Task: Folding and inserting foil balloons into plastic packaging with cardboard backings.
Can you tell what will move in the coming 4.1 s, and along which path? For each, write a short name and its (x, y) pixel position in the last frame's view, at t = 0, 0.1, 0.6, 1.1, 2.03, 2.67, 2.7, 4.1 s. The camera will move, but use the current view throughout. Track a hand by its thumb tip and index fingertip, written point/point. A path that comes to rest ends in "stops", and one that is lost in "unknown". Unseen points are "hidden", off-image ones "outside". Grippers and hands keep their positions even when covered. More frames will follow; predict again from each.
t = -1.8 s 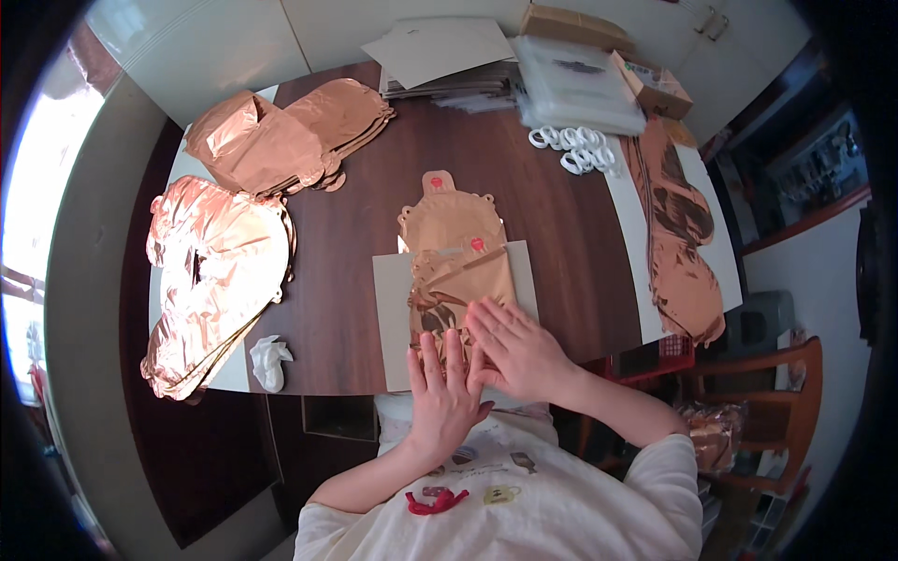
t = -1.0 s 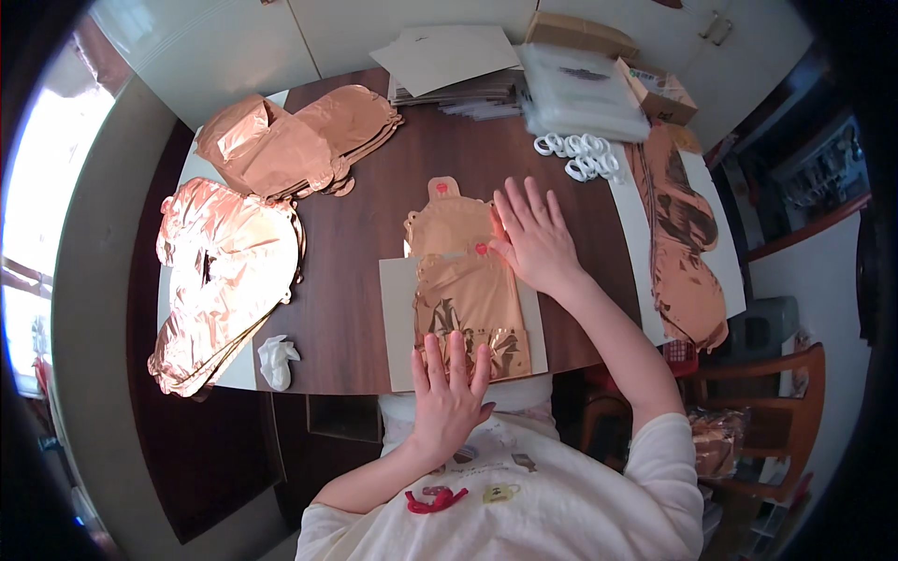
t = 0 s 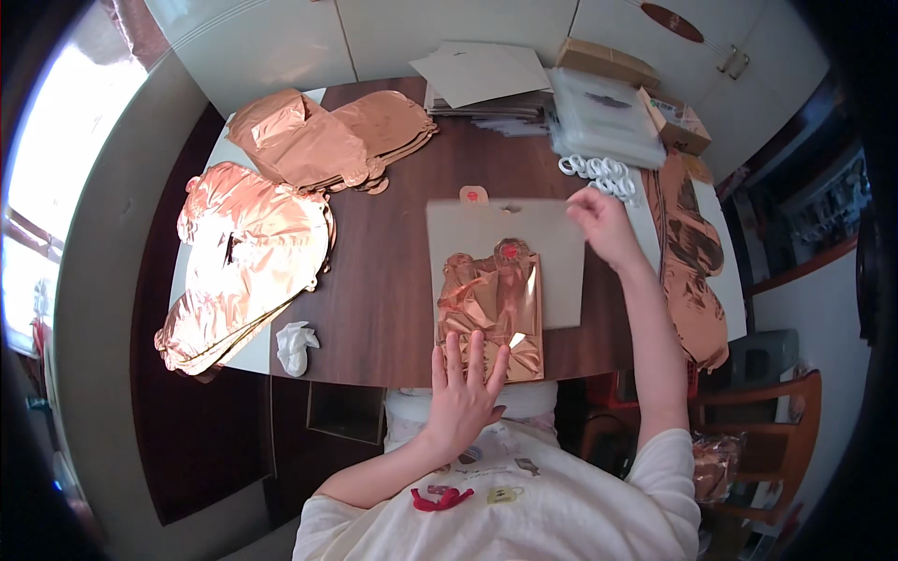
folded rose-gold foil balloon bundle: (488, 302) (487, 302) (480, 267) (483, 270) (476, 266) (484, 252) (483, 252) (477, 263)
cardboard backing card printed FALL: (516, 236) (518, 200) (528, 353) (492, 365) hidden (502, 357) (500, 357) (490, 356)
left hand: (497, 411)/(503, 347) (498, 411)/(504, 347) (499, 417)/(491, 362) (443, 393)/(424, 343) unknown
right hand: (569, 208)/(568, 206) (603, 185)/(601, 181) (628, 376)/(633, 378) (553, 420)/(553, 419) (505, 281)/(497, 238) (451, 325)/(434, 299) (449, 323)/(433, 298) (498, 256)/(511, 227)

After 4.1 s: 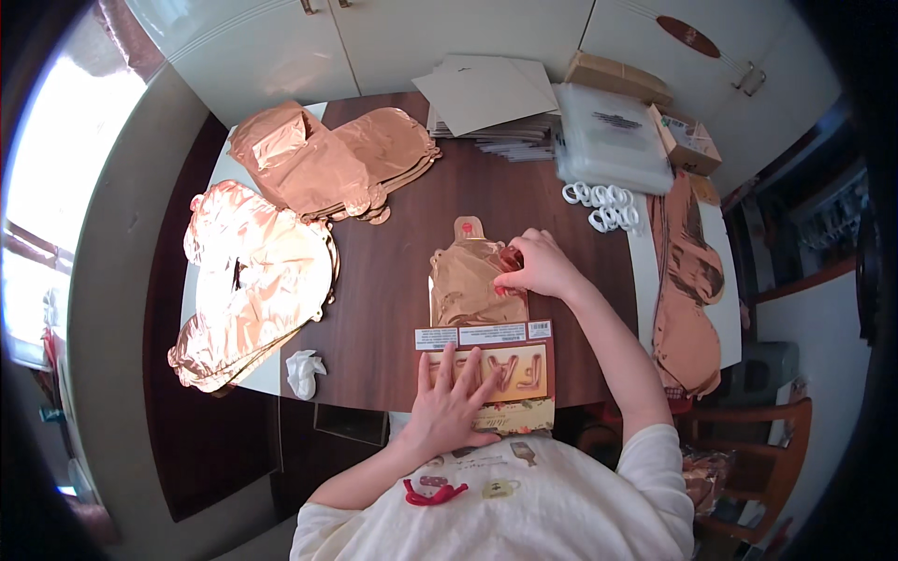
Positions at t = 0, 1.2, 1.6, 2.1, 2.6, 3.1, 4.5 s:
folded rose-gold foil balloon bundle: (477, 290) (477, 292) (478, 289) (479, 293) (477, 297) (476, 360) (480, 364)
cardboard backing card printed FALL: (487, 377) hidden hidden hidden hidden (521, 392) (517, 361)
right hand: (498, 283)/(512, 253) (506, 283)/(501, 275) (504, 290)/(500, 272) (503, 299)/(499, 290) (502, 304)/(500, 295) (509, 357)/(506, 350) (508, 365)/(502, 359)

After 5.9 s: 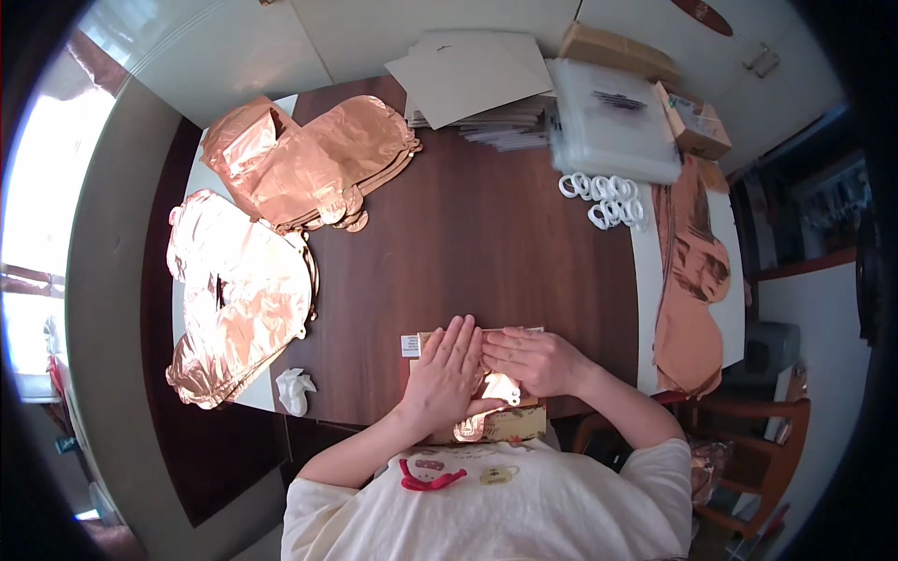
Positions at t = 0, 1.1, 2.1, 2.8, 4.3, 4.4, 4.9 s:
folded rose-gold foil balloon bundle: (484, 373) (477, 369) (475, 367) (464, 362) (465, 385) (480, 372) (487, 359)
left hand: (502, 400)/(475, 328) (491, 386)/(463, 328) (445, 386)/(425, 331) (449, 381)/(425, 323) (484, 377)/(498, 329) (475, 364)/(494, 324) (472, 358)/(491, 323)
right hand: (506, 373)/(488, 357) (489, 355)/(480, 325) (502, 365)/(523, 329) (500, 379)/(485, 345) (430, 410)/(421, 364) (475, 419)/(475, 369) (480, 411)/(483, 374)

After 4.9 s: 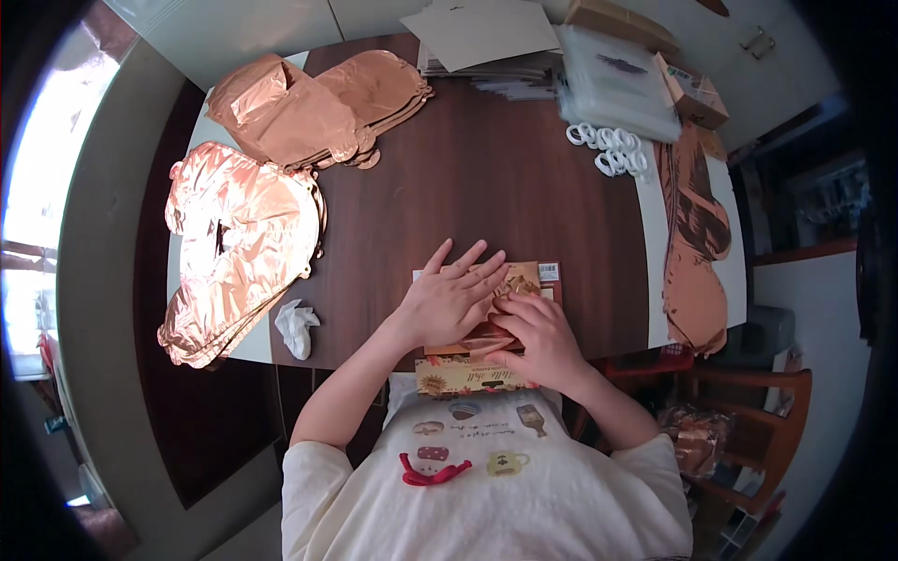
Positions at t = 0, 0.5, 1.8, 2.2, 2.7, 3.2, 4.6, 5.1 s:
folded rose-gold foil balloon bundle: (498, 302) (496, 303) (494, 302) (496, 301) (496, 286) (481, 277) (494, 285) (485, 287)
left hand: (483, 300)/(502, 265) (486, 298)/(500, 263) (499, 321)/(499, 263) (497, 318)/(499, 265) (479, 309)/(507, 286) (483, 347)/(497, 303) (518, 311)/(487, 248) (502, 321)/(462, 254)
right hand: (491, 358)/(495, 318) (492, 337)/(493, 318) (494, 337)/(491, 332) (493, 391)/(487, 344) (493, 373)/(488, 328) (487, 374)/(490, 333) (504, 301)/(509, 261) (505, 308)/(511, 268)

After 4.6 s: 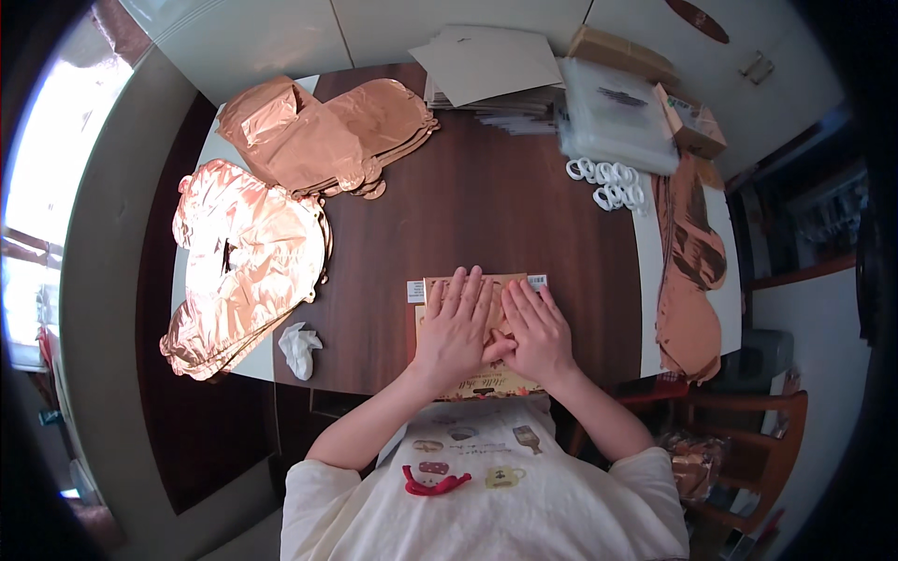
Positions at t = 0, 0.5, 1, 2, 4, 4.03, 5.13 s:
folded rose-gold foil balloon bundle: (491, 316) (483, 317) (479, 321) (485, 317) (489, 317) (490, 317) (512, 315)
cardboard backing card printed FALL: (485, 374) (485, 374) (485, 374) (485, 374) (485, 374) (485, 374) (387, 317)
left hand: (514, 340)/(486, 280) (498, 350)/(461, 285) (488, 338)/(484, 298) (499, 348)/(459, 280) (498, 349)/(456, 297) (498, 349)/(456, 297) (348, 358)/(370, 336)
right hand: (500, 331)/(507, 292) (502, 338)/(509, 299) (492, 312)/(481, 287) (510, 348)/(521, 295) (532, 287)/(437, 288) (532, 287)/(437, 288) (569, 322)/(500, 259)

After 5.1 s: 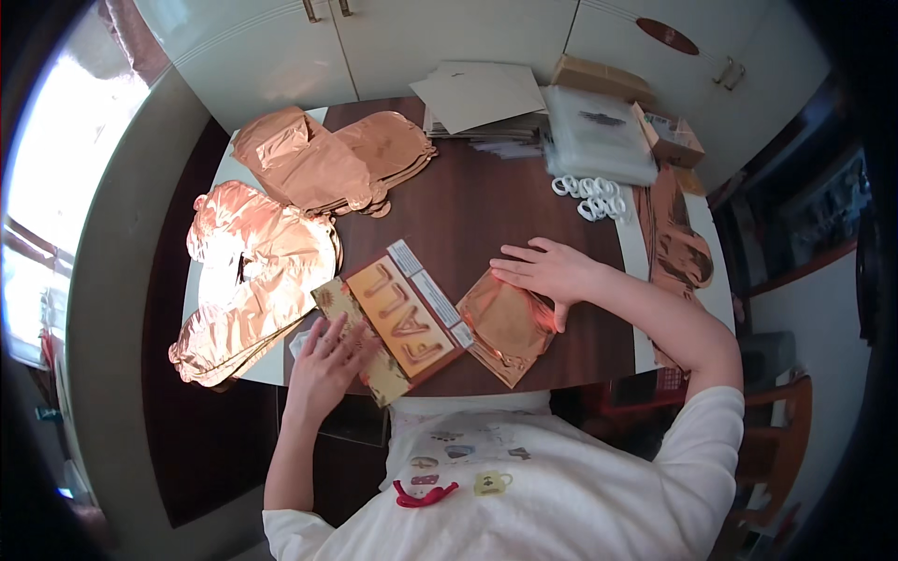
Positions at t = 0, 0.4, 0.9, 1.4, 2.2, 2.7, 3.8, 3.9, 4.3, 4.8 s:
folded rose-gold foil balloon bundle: (508, 323) (514, 346) (514, 375) (361, 393) (452, 342) (481, 328) stops
cardboard backing card printed FALL: (393, 321) (390, 313) (390, 313) (387, 307) (516, 316) (491, 318) stops
left hand: (355, 364)/(376, 342) (465, 394)/(489, 356) (502, 406)/(526, 383) (317, 415)/(327, 369) (422, 342)/(440, 332) (457, 319)/(468, 314) (510, 361)/(507, 314) (513, 361)/(505, 308) (504, 367)/(495, 298) (470, 375)/(451, 293)
right hand: (562, 328)/(495, 271) (568, 353)/(507, 292) (575, 383)/(517, 313) (439, 402)/(421, 358) (524, 377)/(520, 363) (532, 347)/(525, 308) (531, 358)/(504, 277) stops

